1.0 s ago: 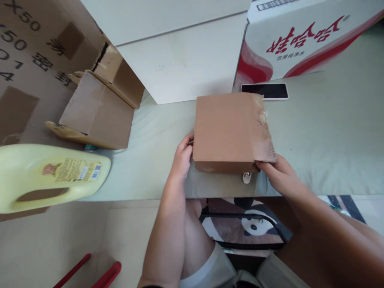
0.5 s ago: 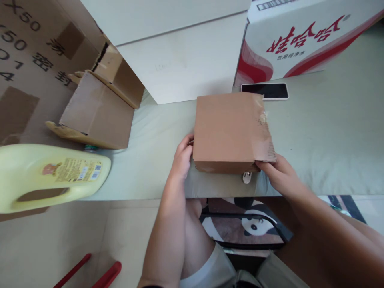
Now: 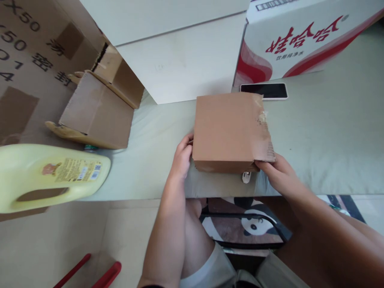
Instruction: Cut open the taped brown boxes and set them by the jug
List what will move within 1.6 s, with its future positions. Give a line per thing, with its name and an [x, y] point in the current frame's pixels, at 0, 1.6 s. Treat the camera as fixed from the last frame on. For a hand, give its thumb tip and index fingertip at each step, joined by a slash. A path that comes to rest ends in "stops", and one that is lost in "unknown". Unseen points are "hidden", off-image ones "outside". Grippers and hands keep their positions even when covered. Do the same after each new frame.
right hand: [252, 158]/[254, 162] [266, 153]/[247, 156]

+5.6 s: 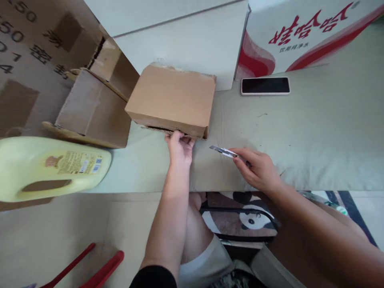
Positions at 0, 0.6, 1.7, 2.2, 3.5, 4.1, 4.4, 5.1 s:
brown cardboard box: [173, 101] [179, 97] [229, 88] [234, 88] [229, 86] [229, 87] [231, 88] [238, 87]
white utility knife: [229, 154] [232, 151] [235, 148] [233, 147] [236, 147] [234, 148] [236, 148] [238, 151]
left hand: [184, 132]/[176, 132] [187, 130]/[179, 133] [228, 140]/[199, 119] [229, 141]/[204, 118] [223, 142]/[201, 118] [224, 143]/[202, 117] [223, 143]/[203, 118] [224, 144]/[209, 121]
right hand: [234, 158]/[226, 153] [237, 155]/[232, 149] [238, 154]/[230, 149] [237, 154]/[228, 149] [240, 152]/[233, 147] [239, 154]/[232, 149] [238, 154]/[232, 149] [241, 154]/[235, 150]

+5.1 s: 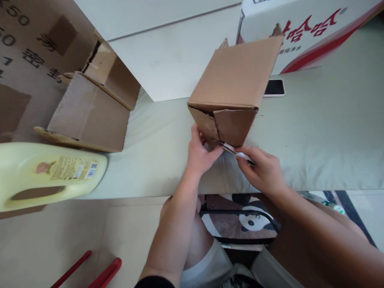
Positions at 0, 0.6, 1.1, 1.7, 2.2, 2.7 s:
brown cardboard box: [234, 90] [234, 90] [234, 90] [221, 91] [192, 102] [202, 107]
white utility knife: [236, 153] [236, 153] [236, 153] [237, 155] [250, 136] [249, 140]
left hand: [222, 146]/[206, 124] [222, 146]/[206, 124] [223, 146]/[206, 125] [218, 142]/[199, 123] [192, 136]/[184, 135] [192, 137]/[189, 140]
right hand: [239, 157]/[233, 152] [239, 157]/[233, 153] [239, 157]/[233, 153] [241, 160]/[237, 154] [253, 143]/[251, 136] [252, 148]/[245, 141]

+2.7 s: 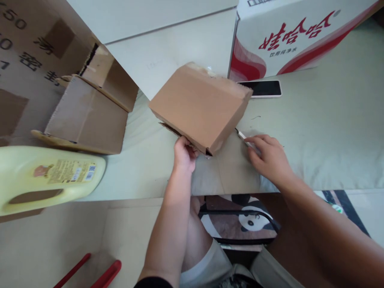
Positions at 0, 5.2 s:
brown cardboard box: [199, 109] [226, 129]
left hand: [190, 139]/[187, 141] [199, 131]/[194, 124]
right hand: [250, 149]/[243, 142] [258, 149]/[253, 145]

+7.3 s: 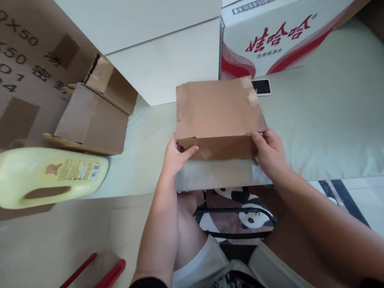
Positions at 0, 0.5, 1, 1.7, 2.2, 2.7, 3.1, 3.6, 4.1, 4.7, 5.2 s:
brown cardboard box: [219, 118] [223, 131] [213, 133] [247, 133] outside hidden hidden hidden hidden hidden hidden
brown cardboard box: [91, 122] [91, 122] [91, 122] [91, 122] [91, 122] [91, 122] [91, 122] [103, 127] [182, 148] [217, 151] [220, 149]
left hand: [201, 146]/[190, 134] [194, 146]/[184, 133] [169, 122]/[180, 124] [161, 131]/[171, 131] [160, 131]/[166, 134] [159, 127]/[164, 136] [143, 139]/[146, 150] [123, 149]/[126, 161] [81, 165]/[98, 150] [160, 149]/[164, 138] [144, 158]/[159, 154]
right hand: [251, 131]/[249, 134] [264, 128]/[258, 132] [272, 125]/[267, 128] [310, 145]/[311, 163] outside [329, 70]/[332, 68] [178, 116]/[175, 112] [84, 149]/[83, 146] [164, 134]/[184, 148] [227, 156]/[248, 138] [236, 148]/[248, 137]

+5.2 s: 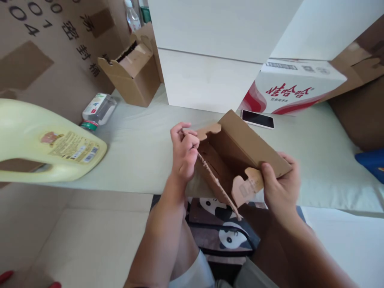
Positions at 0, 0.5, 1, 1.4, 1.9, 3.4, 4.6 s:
brown cardboard box: [237, 162] [224, 163] [233, 137] [215, 165] [218, 165] [230, 157] [226, 145]
white utility knife: [257, 169] [257, 169] [257, 169] [257, 169] [266, 163] [289, 148] [261, 155]
left hand: [193, 150]/[197, 151] [190, 138]/[198, 137] [203, 142]/[209, 162] [197, 137]/[193, 125] [196, 138]/[194, 130] [189, 133]/[188, 127] [195, 135]/[196, 145]
right hand: [263, 163]/[271, 157] [259, 174]/[243, 164] [256, 180]/[255, 157] [247, 171]/[236, 171] [271, 174]/[267, 165] [293, 170]/[290, 152] [244, 172]/[255, 158]

